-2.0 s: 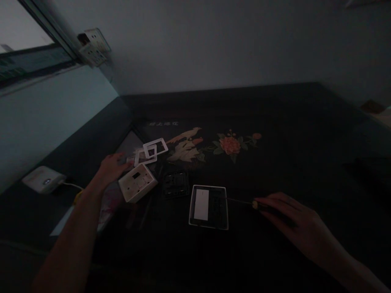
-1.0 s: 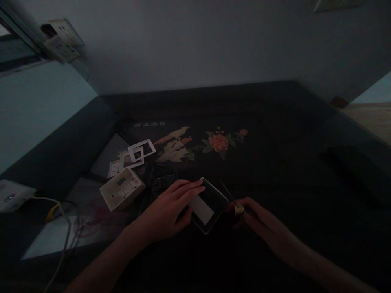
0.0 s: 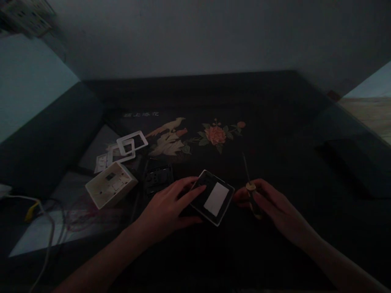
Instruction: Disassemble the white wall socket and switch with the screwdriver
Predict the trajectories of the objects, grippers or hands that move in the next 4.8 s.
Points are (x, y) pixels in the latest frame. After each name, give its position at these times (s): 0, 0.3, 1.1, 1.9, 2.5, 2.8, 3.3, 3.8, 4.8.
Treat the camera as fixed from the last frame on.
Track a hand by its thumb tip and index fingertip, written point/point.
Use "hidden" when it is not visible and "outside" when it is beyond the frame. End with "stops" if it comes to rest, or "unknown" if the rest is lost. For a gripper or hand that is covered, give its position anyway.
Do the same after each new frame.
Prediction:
yellow and black screwdriver: (250, 187) (248, 183) (257, 193) (239, 194) (241, 190) stops
white switch box with black inner plate: (211, 197) (206, 193) (207, 196) (206, 197) (203, 197) stops
white switch rocker cover: (216, 199) (212, 192) (212, 194) (208, 194) (192, 184) (180, 181) (138, 157) (141, 159) (109, 160)
left hand: (198, 216)/(204, 188) (201, 212)/(205, 184) (212, 216)/(213, 182) (211, 207)/(209, 177) (196, 193)/(197, 169) (187, 190)/(184, 159) (141, 159)/(137, 147) (145, 162)/(143, 151) unknown
right hand: (247, 189)/(239, 194) (250, 189)/(246, 185) (271, 198)/(255, 192) (242, 191)/(238, 194) (245, 191)/(240, 191) stops

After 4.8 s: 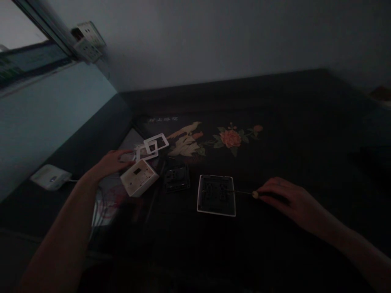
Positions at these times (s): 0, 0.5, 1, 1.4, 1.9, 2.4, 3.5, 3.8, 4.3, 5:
yellow and black screwdriver: (255, 195) (256, 194) (257, 191) (262, 181) (264, 172) (241, 158) (237, 168) (235, 169) (235, 171) (227, 169)
white switch rocker cover: (137, 157) (126, 157) (161, 156) (198, 155) (198, 155) (192, 151) stops
white switch rocker cover: hidden hidden hidden (201, 159) (203, 154) (196, 152) stops
right hand: (260, 196)/(255, 196) (260, 196)/(255, 195) (261, 193)/(256, 192) (264, 183)/(261, 183) (277, 174)/(270, 165) (243, 153)/(244, 135) (237, 169)/(232, 165) (233, 170)/(229, 168) (229, 172)/(226, 168) (230, 171)/(216, 165)

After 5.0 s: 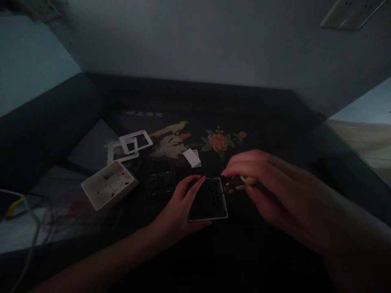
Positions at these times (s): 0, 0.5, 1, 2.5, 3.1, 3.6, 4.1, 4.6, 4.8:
yellow and black screwdriver: (236, 183) (239, 178) (239, 185) (236, 177) (233, 175) (234, 178) (237, 172) (237, 176) (238, 179)
right hand: (241, 185)/(223, 177) (231, 185)/(236, 161) (244, 187)/(220, 171) (239, 178)/(216, 159) (229, 183)/(221, 162) (228, 181)/(223, 165) (234, 172)/(224, 160) (238, 175)/(224, 172) (245, 178)/(228, 161)

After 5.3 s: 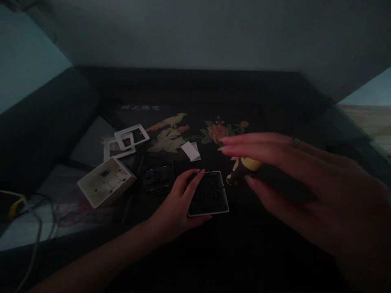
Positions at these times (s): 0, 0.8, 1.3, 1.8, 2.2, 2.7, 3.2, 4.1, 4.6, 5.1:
yellow and black screwdriver: (238, 171) (237, 170) (242, 173) (241, 177) (241, 174) (240, 178) (241, 177) (244, 177) (247, 161) (243, 180)
left hand: (205, 214)/(205, 171) (206, 213)/(205, 172) (206, 213)/(205, 171) (207, 214)/(206, 171) (206, 213)/(206, 171) (206, 214)/(205, 171) (206, 213)/(205, 171) (206, 216)/(205, 169) (201, 203)/(204, 169) (247, 203)/(249, 133)
right hand: (246, 173)/(220, 154) (246, 171)/(220, 157) (248, 176)/(228, 162) (246, 184)/(225, 168) (246, 177)/(226, 158) (242, 183)/(223, 165) (236, 187)/(223, 164) (245, 175)/(226, 164) (238, 174)/(253, 127) (220, 214)/(218, 162)

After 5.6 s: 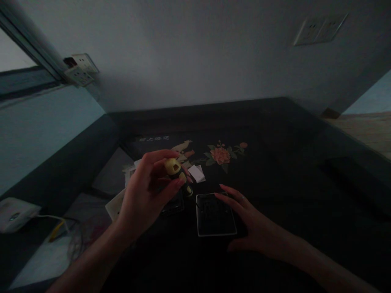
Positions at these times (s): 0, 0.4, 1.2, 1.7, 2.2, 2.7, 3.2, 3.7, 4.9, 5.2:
yellow and black screwdriver: (180, 177) (191, 183) (194, 185) (193, 190) (194, 186) (194, 188) (196, 184) (195, 189) (192, 183) (192, 190)
left hand: (184, 178)/(178, 158) (195, 187)/(190, 169) (195, 191)/(198, 169) (191, 197)/(205, 181) (197, 196)/(207, 173) (198, 197)/(207, 174) (195, 193)/(209, 167) (195, 194)/(207, 168) (195, 190)/(202, 173) (197, 194)/(200, 178)
right hand: (226, 251)/(213, 196) (227, 232)/(215, 196) stops

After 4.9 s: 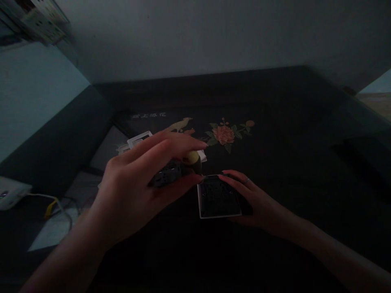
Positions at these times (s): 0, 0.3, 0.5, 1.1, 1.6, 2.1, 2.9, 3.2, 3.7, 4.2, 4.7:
yellow and black screwdriver: (194, 164) (194, 173) (201, 163) (196, 172) (193, 169) (199, 171) (199, 168) (191, 169) (197, 174) (190, 178) (192, 177)
left hand: (198, 173)/(207, 151) (200, 178)/(205, 158) (196, 177)/(212, 139) (188, 176)/(213, 146) (188, 174)/(207, 150) (194, 179)/(217, 155) (194, 177)/(214, 156) (196, 175)/(207, 155) (197, 175)/(214, 155) (198, 185)/(200, 170) (194, 177)/(201, 161)

